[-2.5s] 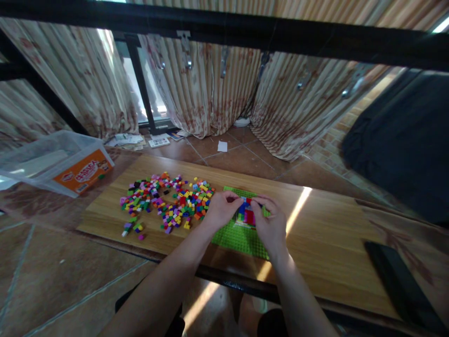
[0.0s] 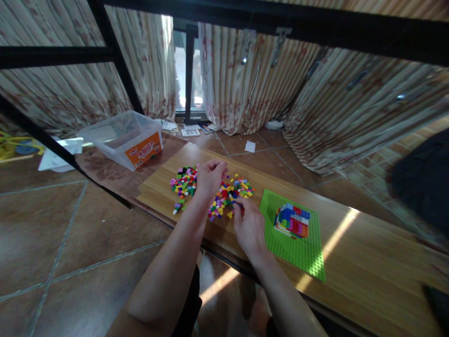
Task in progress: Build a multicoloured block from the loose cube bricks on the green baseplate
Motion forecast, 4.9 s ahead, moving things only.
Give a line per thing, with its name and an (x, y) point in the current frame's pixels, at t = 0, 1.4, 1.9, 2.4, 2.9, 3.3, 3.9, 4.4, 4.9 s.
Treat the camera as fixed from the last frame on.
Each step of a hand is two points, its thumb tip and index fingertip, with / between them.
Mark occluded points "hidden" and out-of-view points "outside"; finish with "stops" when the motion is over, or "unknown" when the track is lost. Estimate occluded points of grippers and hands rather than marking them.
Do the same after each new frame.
purple cube brick: (240, 206) (304, 216) (303, 215) (299, 212) (304, 212) hidden hidden hidden hidden
left hand: (227, 163)/(227, 168) (281, 206)/(285, 209) (281, 207)/(284, 209) (282, 207)/(285, 211) (282, 207)/(284, 211) (281, 209)/(285, 211) (280, 209)/(283, 213) (235, 183)/(240, 184) (220, 189)/(224, 189)
right hand: (237, 206)/(232, 203) (307, 220)/(300, 212) (310, 217)/(300, 212) (303, 214)/(295, 212) (310, 214)/(305, 211) (302, 210)/(298, 206) (301, 210)/(297, 206) (311, 210)/(305, 207) (306, 211)/(303, 208)

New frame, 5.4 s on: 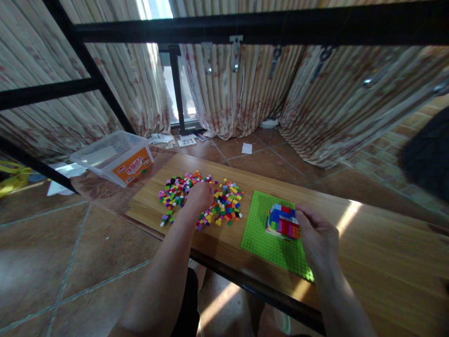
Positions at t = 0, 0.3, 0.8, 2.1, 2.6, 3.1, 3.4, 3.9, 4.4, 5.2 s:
yellow cube brick: hidden hidden (273, 209) (291, 215) stops
left hand: (210, 194)/(212, 199) (209, 192)/(212, 197) (280, 205)/(277, 207) (275, 208)/(278, 209) (276, 208)/(279, 210) (274, 209)/(278, 211) (273, 210)/(276, 212) (263, 203)/(267, 206) (199, 186)/(202, 183) (249, 195)/(253, 195)
right hand: (297, 211)/(295, 207) (298, 211)/(295, 207) (282, 216)/(281, 207) (293, 213)/(298, 220) (305, 212)/(301, 211) (298, 211)/(294, 210) (296, 210)/(293, 210) (307, 210)/(300, 211) (311, 211)/(306, 212) (313, 209)/(306, 208)

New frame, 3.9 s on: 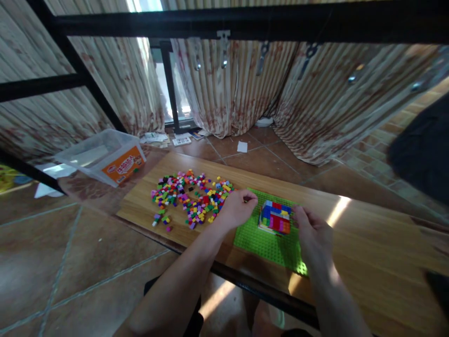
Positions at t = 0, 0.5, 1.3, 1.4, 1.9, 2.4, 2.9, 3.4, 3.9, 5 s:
black cube brick: hidden hidden (244, 190) (260, 199) (287, 209) (294, 214) (292, 214) (291, 214) stops
left hand: (254, 201)/(258, 203) (191, 185)/(194, 182) (241, 193)/(244, 193) (258, 202)/(261, 201) (283, 214)/(289, 213) (265, 203)/(269, 201) (265, 207)/(269, 200) (266, 208)/(270, 201) (266, 209)/(270, 201) (256, 201)/(259, 196)
right hand: (296, 206)/(291, 207) (301, 207)/(297, 208) (302, 205)/(296, 204) (301, 205)/(295, 205) (288, 214)/(284, 210) (296, 216)/(293, 213) (293, 216)/(291, 216) (293, 214)/(288, 216) (294, 210)/(291, 211) (300, 209)/(296, 212)

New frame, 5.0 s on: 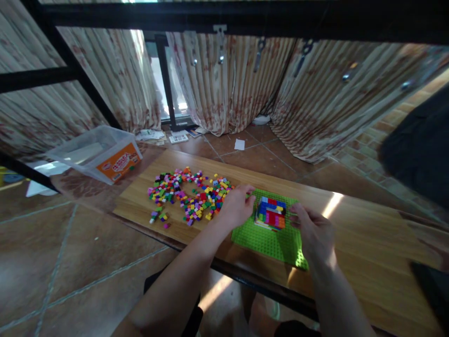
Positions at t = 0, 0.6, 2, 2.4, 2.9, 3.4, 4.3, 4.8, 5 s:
pink cube brick: hidden hidden hidden hidden hidden hidden (219, 176) (274, 205) (275, 204)
left hand: (253, 198)/(255, 192) (186, 191)/(191, 190) (198, 187)/(200, 192) (187, 186)/(192, 185) (192, 185)/(195, 183) (191, 183)/(192, 183) (222, 181)/(221, 176) (274, 209)/(282, 205) (273, 207)/(282, 205)
right hand: (294, 204)/(291, 208) (296, 203)/(293, 205) (292, 201)/(290, 204) (293, 202)/(290, 204) (293, 202)/(290, 204) (298, 201)/(293, 203) (301, 200)/(294, 202) (284, 206)/(278, 201) (284, 208)/(277, 204)

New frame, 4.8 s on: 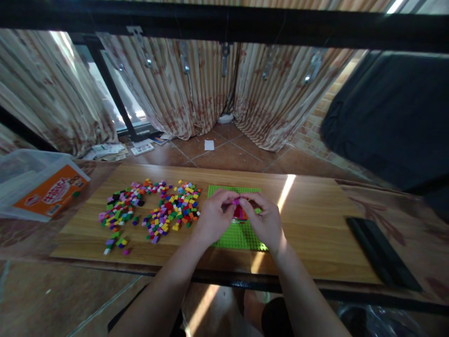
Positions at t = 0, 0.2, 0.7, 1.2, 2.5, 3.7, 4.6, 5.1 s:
white cube brick: hidden hidden hidden hidden hidden hidden (233, 198) (244, 196)
left hand: (235, 206)/(241, 200) (234, 204)/(242, 200) (224, 200)/(230, 189) (233, 201)/(231, 192) (214, 191)/(216, 188) (184, 198)/(190, 195) (236, 204)/(236, 197) (235, 207)/(235, 198)
right hand: (242, 201)/(237, 198) (243, 203)/(237, 200) (249, 200)/(245, 200) (246, 204)/(243, 203) (255, 193)/(251, 197) (251, 196)/(249, 196) (236, 203)/(232, 199) (234, 204)/(231, 206)

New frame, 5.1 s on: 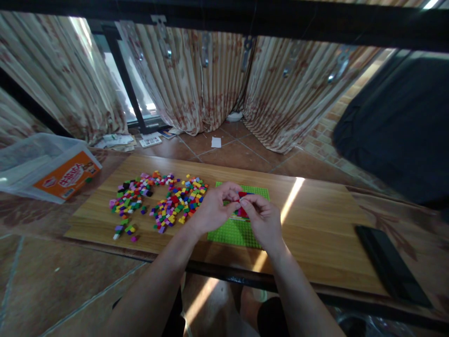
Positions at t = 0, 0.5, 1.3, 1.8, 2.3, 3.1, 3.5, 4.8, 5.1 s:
white cube brick: (253, 194) (263, 192) (239, 200) stops
left hand: (243, 204)/(243, 195) (235, 200)/(236, 193) (231, 204)/(241, 203) (231, 205)/(241, 205) (231, 205)/(240, 204) (231, 205)/(241, 205) (229, 201)/(234, 198) (239, 201)/(240, 200) (236, 204)/(239, 196)
right hand: (242, 201)/(239, 203) (264, 192)/(261, 194) (241, 201)/(240, 201) (244, 200)/(245, 198) (244, 198)/(247, 191) (240, 196)/(244, 190) (245, 193)/(247, 190) (255, 192)/(253, 192) (255, 192)/(253, 192)

